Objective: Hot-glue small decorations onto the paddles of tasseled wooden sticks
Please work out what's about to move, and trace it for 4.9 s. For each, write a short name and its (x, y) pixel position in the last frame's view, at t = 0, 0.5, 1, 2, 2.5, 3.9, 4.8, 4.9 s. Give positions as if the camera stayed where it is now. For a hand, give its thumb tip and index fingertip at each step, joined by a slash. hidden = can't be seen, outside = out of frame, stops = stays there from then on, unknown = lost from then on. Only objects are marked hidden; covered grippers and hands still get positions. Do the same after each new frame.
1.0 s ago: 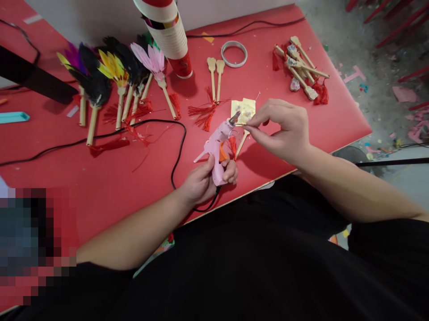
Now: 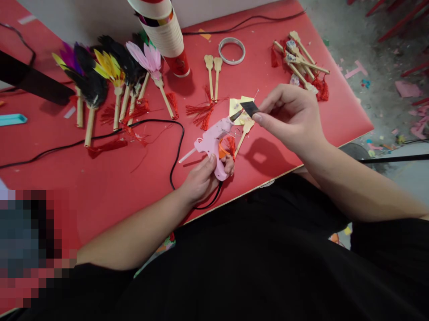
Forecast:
pink hot glue gun: (213, 141) (214, 141) (213, 141) (216, 143) (219, 144) (218, 150) stops
small metal blade: (249, 108) (243, 115) (243, 116) (243, 119) (261, 96) (245, 119) (262, 98) (264, 95)
left hand: (219, 152)/(225, 165) (220, 153)/(226, 167) (220, 153)/(228, 164) (217, 149)/(223, 166) (218, 151)/(220, 167) (210, 137)/(212, 166) (217, 142)/(211, 170) (219, 143)/(214, 170)
right hand: (244, 117)/(258, 117) (238, 126)/(253, 123) (242, 124)/(255, 123) (238, 127)/(251, 126) (248, 104)/(267, 108) (243, 124)/(250, 124) (254, 99)/(264, 107) (257, 98)/(269, 105)

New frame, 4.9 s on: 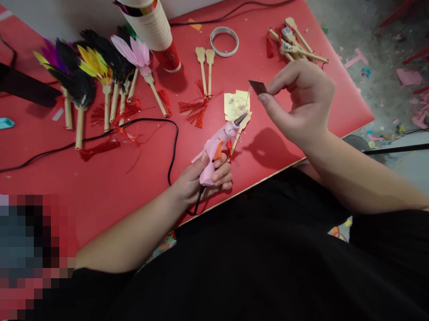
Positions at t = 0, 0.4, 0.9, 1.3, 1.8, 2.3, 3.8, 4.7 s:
pink hot glue gun: (216, 146) (192, 127) (195, 128) stops
small metal blade: (257, 87) (253, 78) (242, 100) (244, 99) (245, 100) (246, 101) (241, 101) (241, 101)
wooden paddle stick with red tassel: (239, 132) (239, 132) (239, 132) (239, 132) (239, 132) (239, 132) (240, 126) (260, 116)
left hand: (213, 140)/(210, 168) (209, 137)/(203, 150) (208, 141)/(204, 150) (209, 142)/(205, 152) (208, 145)/(206, 154) (207, 144)/(207, 156) (205, 139)/(207, 153) (205, 140)/(203, 155)
right hand: (250, 91)/(263, 98) (244, 89)/(261, 88) (239, 106)/(249, 101) (241, 106)/(247, 100) (247, 103)/(247, 100) (246, 100)/(248, 97) (259, 139)/(257, 129) (268, 125)/(262, 118)

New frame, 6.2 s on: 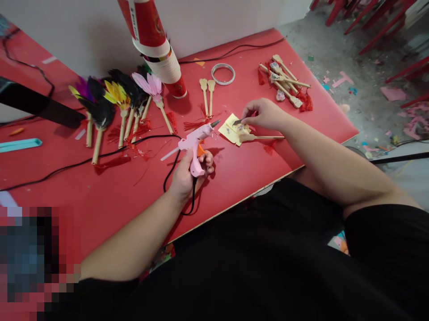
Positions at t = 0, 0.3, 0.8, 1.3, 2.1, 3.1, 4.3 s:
small metal blade: (238, 121) (230, 139) (226, 148) (228, 148) (229, 147) (234, 144) (232, 128)
yellow paper scrap: (233, 130) (230, 148) (226, 159) stops
left hand: (191, 137)/(200, 163) (189, 138)/(199, 160) (193, 138)/(205, 147) (191, 135)/(203, 149) (191, 136)/(203, 148) (195, 139)/(204, 151) (194, 138)/(202, 162)
right hand: (242, 123)/(244, 122) (234, 138)/(235, 138) (226, 147)/(232, 145) (226, 149)/(232, 146) (225, 149)/(234, 145) (234, 144)/(245, 144) (228, 132)/(243, 131)

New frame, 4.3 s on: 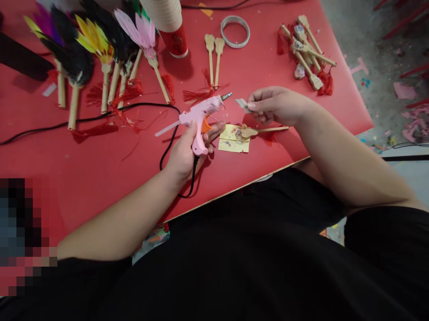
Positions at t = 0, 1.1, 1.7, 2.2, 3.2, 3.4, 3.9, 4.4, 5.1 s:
pink hot glue gun: (199, 116) (202, 119) (202, 118) (196, 117) (196, 114) (197, 111) (170, 116) (174, 122) (159, 126)
small metal blade: (242, 104) (234, 93) (233, 92) (236, 90) (231, 125) stops
wooden paddle stick with red tassel: (260, 131) (260, 131) (260, 131) (260, 131) (259, 132) (258, 132) (257, 113) (248, 111) (185, 131)
left hand: (197, 110)/(204, 140) (212, 130)/(215, 146) (218, 132)/(218, 136) (215, 128)/(214, 137) (213, 125)/(213, 134) (214, 124)/(214, 133) (182, 135)/(185, 137) (186, 138)/(186, 137) (178, 157)/(192, 150)
right hand: (237, 108)/(253, 109) (225, 102)/(244, 101) (227, 99)/(246, 102) (232, 96)/(248, 100) (270, 139)/(271, 129) (267, 139)/(271, 131) (262, 123)/(273, 127) (250, 123)/(261, 122) (193, 149)/(210, 148)

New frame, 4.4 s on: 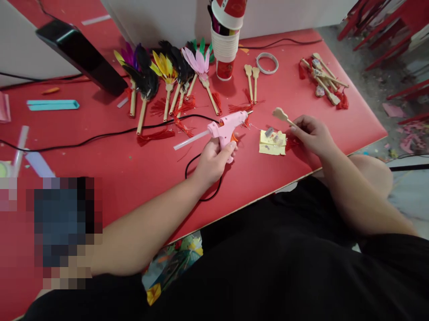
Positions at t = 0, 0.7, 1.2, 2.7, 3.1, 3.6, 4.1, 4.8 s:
pink hot glue gun: (227, 128) (230, 128) (233, 126) (282, 141) (283, 135) (279, 138) (282, 135) (284, 132)
wooden paddle stick with red tassel: (287, 119) (260, 129) (246, 140) (228, 141) (237, 144) (242, 144) stops
left hand: (237, 141)/(233, 141) (249, 151)/(248, 150) (247, 148)/(249, 145) (235, 141)/(217, 140) (242, 144)/(243, 137) (248, 145)/(246, 135) (242, 140)/(249, 150) (244, 139)/(248, 152)
right hand: (284, 130)/(292, 130) (255, 147)/(259, 150) (249, 148)/(250, 152) (270, 162)/(274, 155) (280, 145)/(271, 142) (272, 150)/(272, 154) (270, 146)/(275, 151) (275, 142)/(278, 147)

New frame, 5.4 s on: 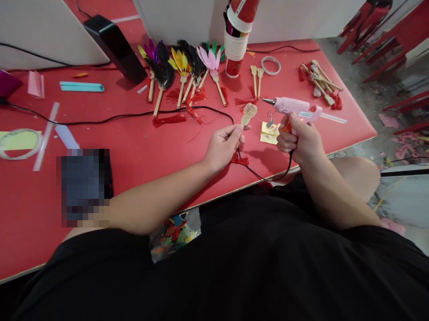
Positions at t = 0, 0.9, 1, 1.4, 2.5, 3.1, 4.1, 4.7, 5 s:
pink hot glue gun: (294, 109) (287, 129) (285, 130) (289, 124) (297, 125) (325, 103) (301, 123) stops
wooden paddle stick with red tassel: (243, 124) (246, 127) (246, 126) (246, 126) (250, 130) (248, 122) (250, 128) (250, 130) (250, 131)
left hand: (246, 123)/(247, 138) (249, 125)/(248, 140) (249, 124)/(248, 141) (246, 126)/(248, 140) (245, 133)/(246, 143) (243, 127)/(246, 136) (244, 130)/(244, 142) stops
right hand: (290, 112)/(282, 128) (262, 133)/(275, 139) (262, 133)/(278, 140) (267, 125)/(283, 131) (275, 125)/(291, 129) (295, 107)/(308, 113) (276, 124)/(290, 126) stops

